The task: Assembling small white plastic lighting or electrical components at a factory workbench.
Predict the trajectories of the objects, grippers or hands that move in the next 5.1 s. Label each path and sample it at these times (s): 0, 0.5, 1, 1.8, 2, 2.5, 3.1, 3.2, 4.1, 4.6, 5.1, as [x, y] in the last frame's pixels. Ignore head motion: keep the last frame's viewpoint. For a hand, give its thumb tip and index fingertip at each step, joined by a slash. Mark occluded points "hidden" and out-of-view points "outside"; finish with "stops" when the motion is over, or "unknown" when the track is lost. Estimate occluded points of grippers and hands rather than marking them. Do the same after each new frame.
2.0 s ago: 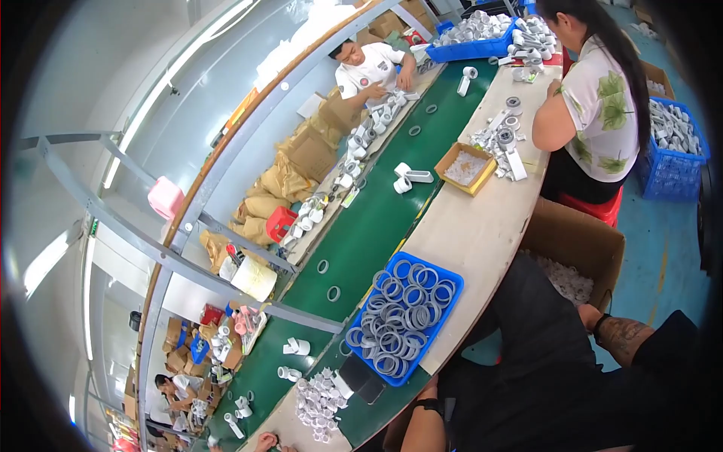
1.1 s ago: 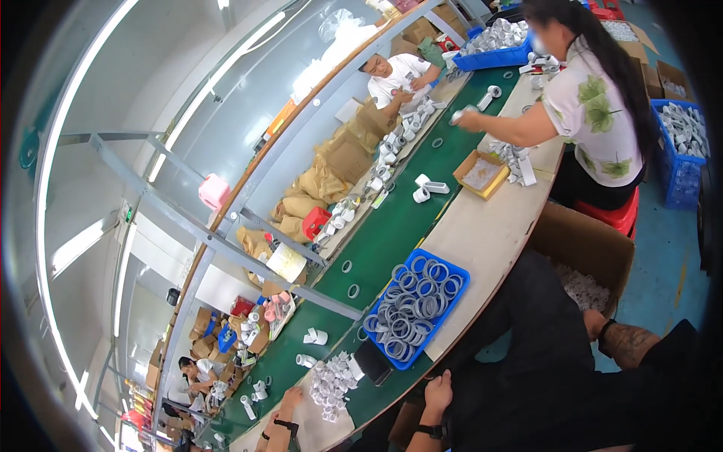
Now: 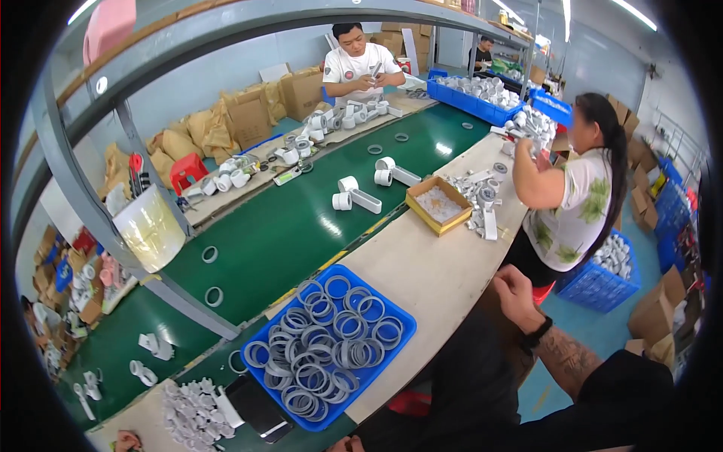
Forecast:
white handheld fan body: [352, 197] [352, 197] [352, 197] [355, 200] [358, 221] [461, 365] [329, 363] [328, 369] [310, 409] [307, 409] [306, 404]
left hand: [358, 441]/[357, 445] [348, 445]/[349, 448] [344, 445]/[342, 443] outside/[330, 450] [332, 437]/[331, 436] outside [371, 405]/[334, 365] [374, 410]/[330, 369] [353, 429]/[295, 404] [358, 418]/[315, 393] [356, 414]/[310, 389]
right hand: [497, 285]/[499, 286] [377, 264]/[378, 235] [374, 265]/[375, 235] [336, 230]/[325, 220] [350, 242]/[336, 224] [471, 387]/[417, 363] [347, 332]/[333, 341] [348, 337]/[332, 350] [344, 405]/[326, 379] [347, 382]/[324, 369] [332, 382]/[344, 373]

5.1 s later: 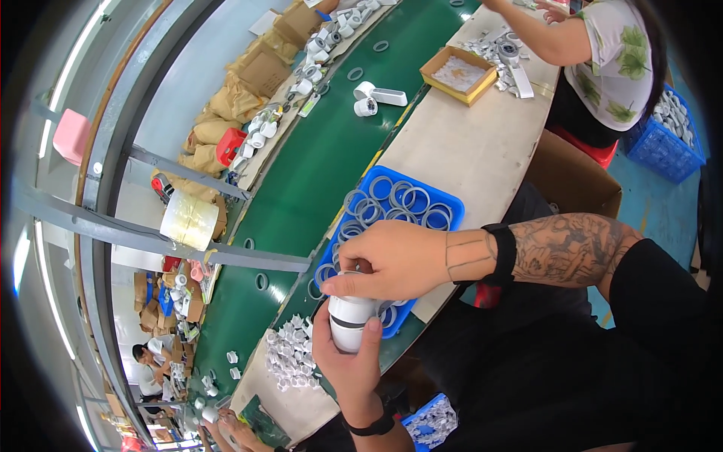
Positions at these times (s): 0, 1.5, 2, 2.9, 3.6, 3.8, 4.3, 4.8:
white handheld fan body: [350, 316] hidden hidden hidden [370, 253] [355, 255] [344, 288] [427, 315]
small white fan impeller: hidden hidden hidden hidden hidden [356, 236] [579, 197] hidden
left hand: [379, 321]/[343, 302] [372, 213]/[343, 197] [351, 197]/[342, 184] [372, 224]/[349, 209] [390, 244]/[364, 228] [385, 258]/[355, 246] [375, 287]/[351, 281] [460, 340]/[437, 311]
right hand: [335, 294]/[362, 281] [311, 230]/[331, 221] [300, 229]/[329, 215] [314, 241]/[344, 229] [334, 247]/[362, 237] [364, 213]/[388, 208] [577, 184]/[579, 195] [472, 330]/[441, 329]

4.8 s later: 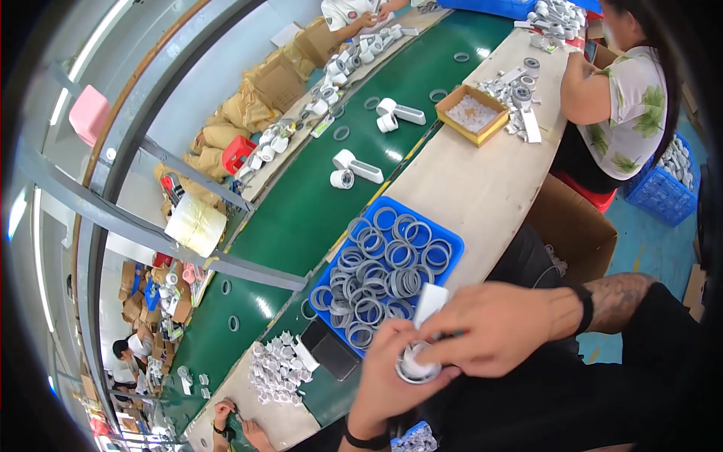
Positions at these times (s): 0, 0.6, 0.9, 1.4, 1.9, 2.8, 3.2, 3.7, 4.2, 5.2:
white handheld fan body: [421, 345] [438, 394] [437, 417] [243, 342] [263, 303] hidden hidden hidden hidden hidden
white handheld fan body: [352, 169] [352, 169] [352, 169] [352, 169] [352, 169] [362, 175] [387, 178] [438, 185] [524, 202] [372, 376]
left hand: [451, 370]/[433, 342] [472, 408]/[466, 381] [469, 438]/[464, 398] [222, 338]/[232, 330] [242, 305]/[246, 305] [341, 181]/[330, 186] [305, 207]/[290, 189] [340, 258]/[317, 234] [391, 257]/[423, 241] [292, 371]/[337, 318]
right hand: [465, 361]/[437, 359] [465, 402]/[452, 401] [462, 418]/[454, 413] [568, 253]/[566, 259] [574, 275]/[571, 280] [565, 304]/[566, 304] [568, 288]/[569, 279] [563, 294]/[563, 300] [570, 295]/[568, 295] [385, 348]/[391, 334]

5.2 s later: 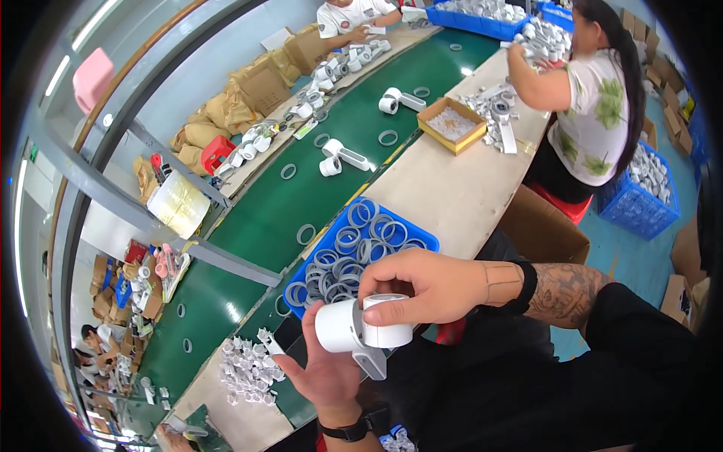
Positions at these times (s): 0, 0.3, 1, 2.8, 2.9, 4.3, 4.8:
white handheld fan body: [361, 328] [342, 332] [322, 323] [353, 198] [354, 197] hidden [303, 306]
left hand: [270, 356]/[316, 304] [371, 350]/[309, 300] [356, 340]/[321, 287] [407, 227]/[383, 218] [405, 229]/[380, 219] [385, 274]/[362, 262] [360, 320]/[341, 311]
right hand: [367, 324]/[372, 315] [352, 334]/[347, 311] [387, 320]/[340, 323] [360, 202]/[385, 204] [359, 203]/[384, 206] [335, 252]/[352, 248] [314, 326]/[325, 319]

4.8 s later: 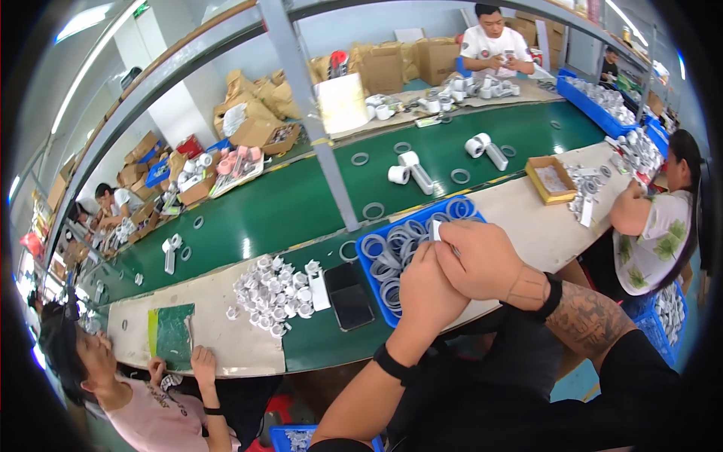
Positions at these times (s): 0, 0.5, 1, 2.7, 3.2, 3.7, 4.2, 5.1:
white handheld fan body: [436, 233] [407, 344] [399, 375] [267, 219] [271, 214] [264, 212] stops
white handheld fan body: [409, 172] [409, 172] [409, 172] [409, 172] [409, 172] [409, 172] [353, 186] [395, 281]
small white fan impeller: hidden hidden hidden hidden hidden [556, 311] [558, 307] [523, 222]
small white fan impeller: hidden hidden [412, 215] [365, 199] stops
left hand: [469, 271]/[457, 256] [438, 365]/[422, 347] [401, 363]/[395, 346] [288, 193]/[289, 194] [303, 191]/[292, 188] [365, 204]/[360, 202] [369, 181]/[351, 176] [445, 274]/[421, 229]
right hand: [445, 251]/[452, 251] [402, 362]/[402, 348] [399, 204]/[406, 204] [573, 338]/[571, 342] [553, 308]/[552, 314] [554, 308]/[555, 312] [565, 305]/[562, 304] [470, 224]/[460, 198]

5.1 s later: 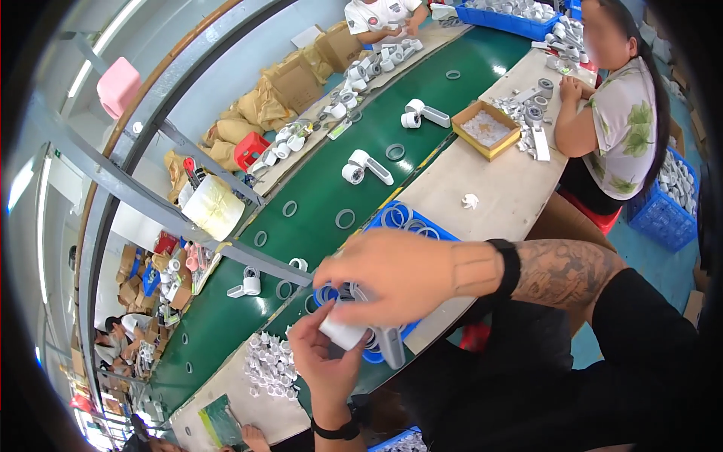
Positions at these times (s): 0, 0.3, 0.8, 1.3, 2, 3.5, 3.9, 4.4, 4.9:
white handheld fan body: [356, 328] [332, 357] [358, 329] [349, 323] [348, 335] [340, 276] [314, 327] [326, 365] hidden
left hand: [368, 336]/[322, 311] [367, 372]/[284, 324] [375, 329]/[345, 307] [379, 333]/[332, 312] [378, 344]/[344, 325] [383, 305]/[366, 290] [332, 339]/[313, 325] [350, 365]/[339, 338] [439, 398]/[441, 358]
right hand: [349, 308]/[335, 276] [326, 373]/[305, 343] [354, 341]/[340, 297] [374, 336]/[346, 309] [354, 339]/[345, 315] [342, 297]/[351, 294] [316, 250]/[329, 248] [322, 358]/[297, 350] [423, 386]/[402, 385]

